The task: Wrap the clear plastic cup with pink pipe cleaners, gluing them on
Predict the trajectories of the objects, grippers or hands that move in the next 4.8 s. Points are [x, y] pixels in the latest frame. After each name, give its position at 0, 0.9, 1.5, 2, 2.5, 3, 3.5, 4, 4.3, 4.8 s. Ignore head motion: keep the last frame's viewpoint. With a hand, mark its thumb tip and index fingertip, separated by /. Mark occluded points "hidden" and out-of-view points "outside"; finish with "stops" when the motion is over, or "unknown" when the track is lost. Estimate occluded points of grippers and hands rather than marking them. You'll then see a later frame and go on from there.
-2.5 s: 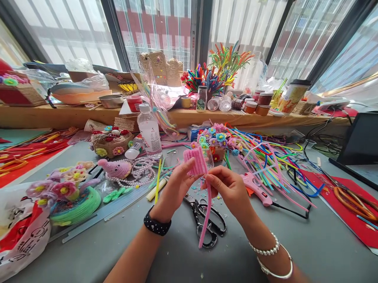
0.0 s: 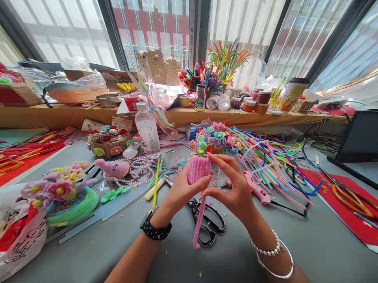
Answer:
clear plastic cup with pink wrapping: [200, 171] [203, 172] [203, 173] [202, 172] [204, 174] [205, 174] [206, 174] [207, 175] [208, 176] [193, 163]
long pink pipe cleaner: [201, 211] [211, 211] [218, 213] [208, 211] [213, 216] [218, 218] [219, 218] [220, 218] [220, 218] [214, 200]
left hand: [213, 175]/[210, 170] [219, 188]/[209, 163] [220, 187]/[210, 169] [214, 182]/[207, 172] [216, 186]/[207, 164] [217, 187]/[206, 159] [218, 188]/[207, 158] [219, 189]/[210, 157] [219, 190]/[209, 158] [207, 168]/[194, 155]
right hand: [202, 186]/[206, 156] [214, 175]/[212, 156] [213, 175]/[211, 157] [212, 168]/[208, 161] [214, 167]/[210, 168] [217, 169]/[216, 164] [217, 169]/[214, 165] [217, 171]/[215, 173] [217, 170]/[215, 174] [198, 192]/[211, 149]

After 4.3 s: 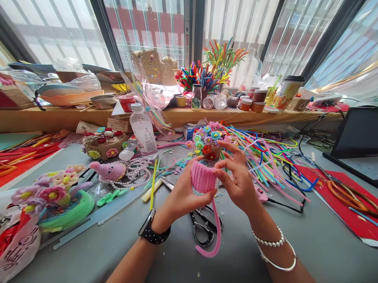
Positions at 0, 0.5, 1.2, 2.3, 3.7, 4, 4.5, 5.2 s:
clear plastic cup with pink wrapping: [204, 176] [189, 163] [195, 168] [191, 164] [168, 157] [169, 158] [194, 164] [199, 169]
long pink pipe cleaner: [217, 219] [210, 201] [212, 174] [216, 157] [188, 127] [191, 132] [221, 151] [214, 144]
black-handled scissors: [197, 217] [197, 217] [197, 217] [197, 217] [191, 211] [193, 208] [194, 215] [194, 215]
left hand: [215, 190]/[206, 158] [203, 168]/[190, 156] [201, 167]/[191, 157] [199, 165]/[186, 152] [161, 151]/[162, 148] [164, 151]/[166, 149] [193, 163]/[191, 155] [193, 160]/[200, 158]
right hand: [213, 170]/[212, 174] [194, 192]/[206, 149] [195, 185]/[203, 154] [214, 167]/[209, 171] [201, 227]/[203, 226] [199, 222]/[203, 221] [216, 168]/[213, 165] [220, 148]/[216, 151]

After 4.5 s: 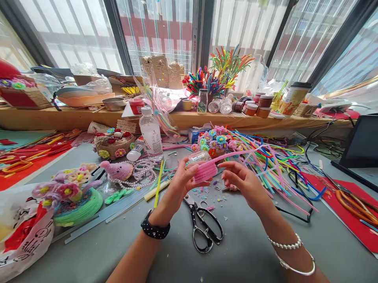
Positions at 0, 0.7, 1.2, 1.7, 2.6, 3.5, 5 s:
clear plastic cup with pink wrapping: [201, 167] [205, 172] [187, 160] [189, 159] [206, 169] stops
long pink pipe cleaner: [227, 155] [220, 149] [192, 131] [193, 129] [219, 149] stops
pink hot glue gun: [235, 186] [235, 186] [247, 186] [249, 182] [248, 159] stops
left hand: [200, 166]/[198, 158] [200, 164]/[206, 162] [179, 156]/[188, 151] [181, 157]/[187, 150] [205, 166]/[202, 159] stops
right hand: [222, 172]/[219, 169] [227, 153]/[223, 155] [245, 193]/[252, 188] [250, 190]/[253, 185] [242, 169]/[251, 168] [242, 170]/[249, 170] [246, 169]/[253, 172]

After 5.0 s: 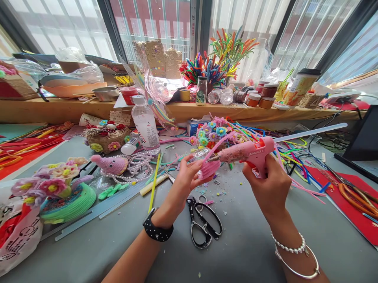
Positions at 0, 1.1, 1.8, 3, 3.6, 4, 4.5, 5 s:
long pink pipe cleaner: [219, 144] [219, 144] [219, 143] [219, 143] [219, 143] [219, 143] [225, 131] [240, 141]
pink hot glue gun: [250, 153] [253, 151] [256, 150] [257, 149] [258, 149] [258, 149] [267, 147] [237, 177]
left hand: [203, 160]/[198, 154] [204, 160]/[196, 153] [204, 160]/[196, 154] [203, 160]/[196, 155] [203, 160]/[196, 155] [203, 160]/[196, 155] [193, 158]/[196, 146] [197, 161]/[200, 145]
right hand: [247, 163]/[255, 166] [249, 161]/[257, 164] [253, 161]/[260, 166] [255, 161]/[262, 167] [257, 162]/[261, 166] [257, 162]/[261, 163] [260, 158]/[268, 159] [243, 185]/[242, 186]

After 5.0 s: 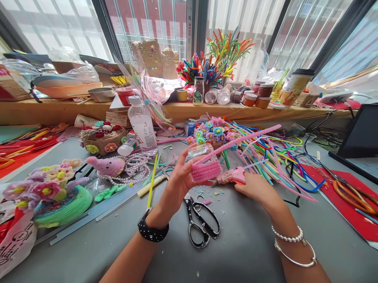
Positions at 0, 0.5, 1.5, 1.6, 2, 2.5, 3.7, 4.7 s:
clear plastic cup with pink wrapping: [204, 164] [209, 169] [210, 171] [210, 171] [211, 171] [213, 170] [210, 174] [209, 174]
long pink pipe cleaner: [236, 141] [238, 154] [254, 163] [254, 163] [254, 163] [247, 158] [242, 171] [240, 172]
left hand: [193, 161]/[197, 146] [203, 165]/[204, 151] [206, 170]/[207, 155] [206, 171]/[207, 155] [207, 171]/[206, 156] [210, 171]/[207, 157] [211, 176]/[206, 160] [210, 176]/[206, 160]
right hand: [240, 184]/[239, 186] [239, 166]/[233, 156] [246, 164]/[243, 165] [245, 164]/[242, 164] [244, 163]/[243, 163] [222, 184]/[223, 155] [225, 172]/[219, 161] [223, 174]/[219, 162]

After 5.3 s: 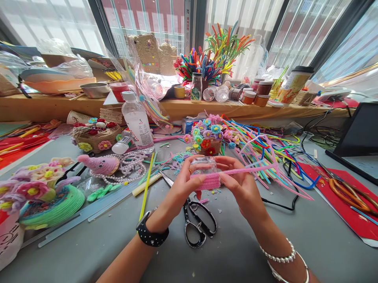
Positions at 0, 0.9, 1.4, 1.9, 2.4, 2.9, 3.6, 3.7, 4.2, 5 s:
clear plastic cup with pink wrapping: [206, 173] [205, 174] [202, 171] [211, 166] [210, 166] [209, 166] [208, 168] [208, 168] [202, 171] [201, 171]
left hand: [207, 173]/[204, 158] [208, 175]/[203, 158] [204, 174]/[201, 157] [196, 161]/[200, 160] [202, 165]/[202, 172] [199, 163]/[199, 171] [205, 167]/[203, 173] [205, 167]/[203, 173] [207, 174]/[207, 177] [205, 176]/[205, 178]
right hand: [220, 173]/[216, 160] [220, 175]/[217, 161] [208, 193]/[210, 157] [211, 181]/[220, 151] [209, 180]/[218, 152] [209, 181]/[218, 152] [207, 181]/[215, 154] [207, 181]/[215, 154] [204, 187]/[210, 156] [204, 187]/[209, 157]

